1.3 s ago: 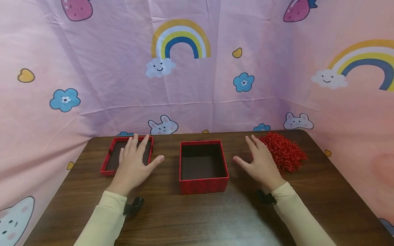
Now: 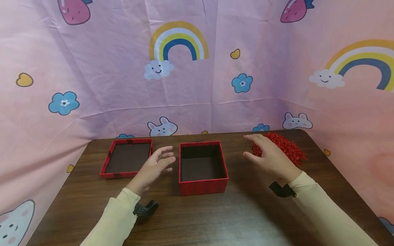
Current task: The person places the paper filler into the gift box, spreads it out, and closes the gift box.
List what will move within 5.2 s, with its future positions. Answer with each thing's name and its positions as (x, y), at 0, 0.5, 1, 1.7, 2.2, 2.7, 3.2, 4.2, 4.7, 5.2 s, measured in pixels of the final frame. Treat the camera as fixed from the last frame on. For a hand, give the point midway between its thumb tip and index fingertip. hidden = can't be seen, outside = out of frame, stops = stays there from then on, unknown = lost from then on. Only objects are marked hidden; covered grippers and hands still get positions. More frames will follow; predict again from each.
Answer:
red shredded paper filler clump: (286, 149) (286, 149) (274, 151) (270, 153) (268, 157) (268, 154) (268, 153) (269, 149) (272, 144) (279, 141)
left hand: (168, 153) (172, 154) (174, 157) stops
right hand: (238, 146) (254, 134) (263, 138) (262, 146) (259, 151) (262, 142) (263, 138) (267, 131) (269, 126) (268, 126)

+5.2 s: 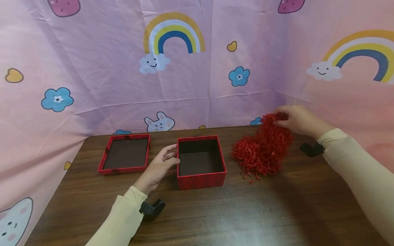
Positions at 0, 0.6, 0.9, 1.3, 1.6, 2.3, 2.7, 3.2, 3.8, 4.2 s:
red shredded paper filler clump: (275, 135) (278, 122) (279, 123) (283, 112) (285, 105) (286, 95) (287, 92) (286, 97) (272, 106) (254, 115)
right hand: (266, 120) (269, 108) (270, 107) (275, 95) (278, 88) (280, 75) (281, 72) (279, 78) (261, 87) (241, 99)

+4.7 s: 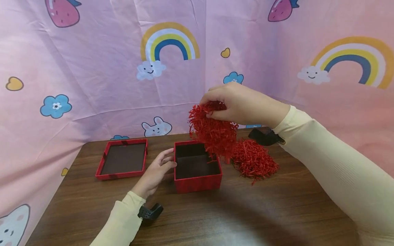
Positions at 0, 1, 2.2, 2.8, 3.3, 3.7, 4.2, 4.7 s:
red shredded paper filler clump: (214, 130) (199, 145) (191, 161) (188, 164) (193, 164) stops
right hand: (198, 115) (184, 131) (187, 162) (185, 168) (189, 164) (220, 142) (246, 144) (247, 150)

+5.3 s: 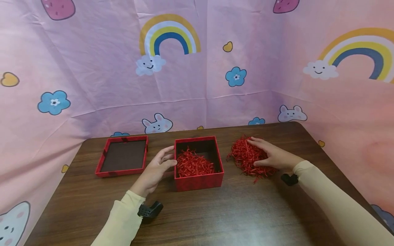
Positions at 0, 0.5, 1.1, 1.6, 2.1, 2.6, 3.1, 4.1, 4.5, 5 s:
red shredded paper filler clump: (251, 157) (249, 158) (251, 159) (254, 158) (259, 155) (262, 151) (269, 138) (265, 128) (254, 127) (232, 131)
right hand: (244, 151) (245, 154) (249, 154) (253, 150) (258, 146) (261, 143) (268, 131) (265, 120) (254, 119) (230, 122)

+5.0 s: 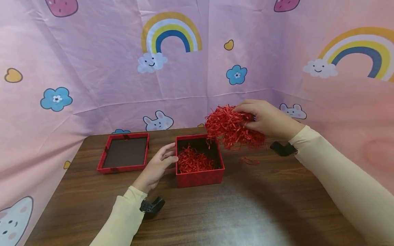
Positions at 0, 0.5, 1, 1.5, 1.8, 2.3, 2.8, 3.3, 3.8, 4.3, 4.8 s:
red shredded paper filler clump: (233, 127) (207, 134) (198, 151) (189, 158) (193, 157) (191, 156) (189, 155) (198, 157) stops
right hand: (231, 119) (205, 127) (194, 146) (185, 161) (187, 155) (186, 163) (185, 160) (211, 147) (213, 152) (212, 153) (213, 146)

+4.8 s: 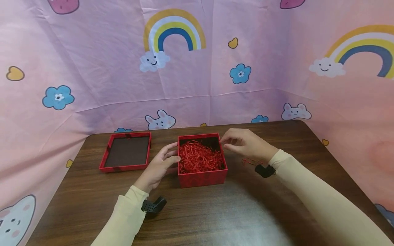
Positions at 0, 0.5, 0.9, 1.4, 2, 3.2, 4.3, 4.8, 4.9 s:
small tuft of red paper strands: (249, 162) (249, 162) (249, 162) (248, 161) (249, 159) (215, 146) hidden hidden hidden
right hand: (216, 146) (243, 153) (247, 162) (247, 163) (248, 156) (212, 142) (265, 149) stops

